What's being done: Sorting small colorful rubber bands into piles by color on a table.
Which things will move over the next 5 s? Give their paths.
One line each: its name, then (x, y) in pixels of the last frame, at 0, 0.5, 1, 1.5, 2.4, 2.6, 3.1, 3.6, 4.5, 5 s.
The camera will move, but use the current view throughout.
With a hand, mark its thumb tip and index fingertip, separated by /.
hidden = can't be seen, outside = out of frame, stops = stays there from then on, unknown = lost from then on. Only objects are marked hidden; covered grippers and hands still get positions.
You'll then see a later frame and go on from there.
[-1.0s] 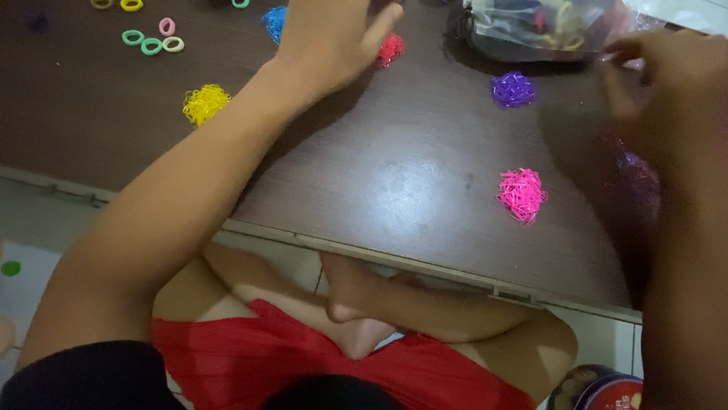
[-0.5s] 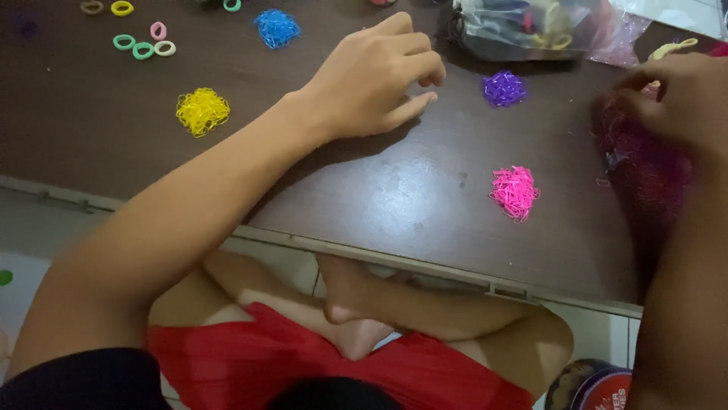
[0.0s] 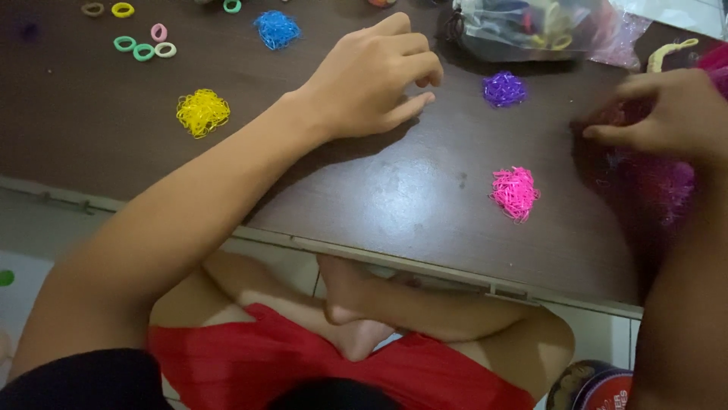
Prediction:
small purple rubber band: (580, 128) (558, 86) (541, 82) (510, 120) hidden hidden hidden hidden hidden hidden
left hand: (425, 89)/(428, 80) (424, 92)/(426, 82) (423, 97)/(425, 85) (423, 95)/(425, 85) (424, 105)/(423, 95) (420, 113)/(420, 103) stops
right hand: (597, 138)/(601, 117) (570, 97)/(564, 80) (552, 96)/(555, 65) (524, 127)/(525, 116) (614, 58)/(611, 48) (633, 76)/(629, 64) (626, 92)/(624, 86) (614, 106)/(625, 97) (615, 101)/(618, 92) (583, 142)/(572, 124)

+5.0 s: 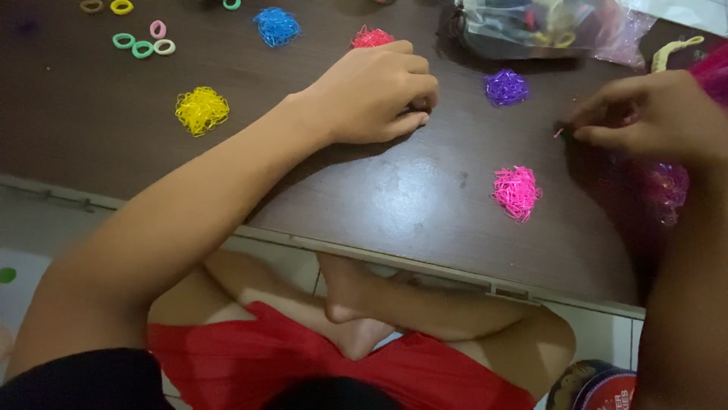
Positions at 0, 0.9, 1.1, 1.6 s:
small pink rubber band: (559, 132) (557, 116) hidden hidden
right hand: (586, 140)/(575, 123) (571, 125)/(563, 114) (629, 86)/(628, 80) (621, 107)/(634, 101)

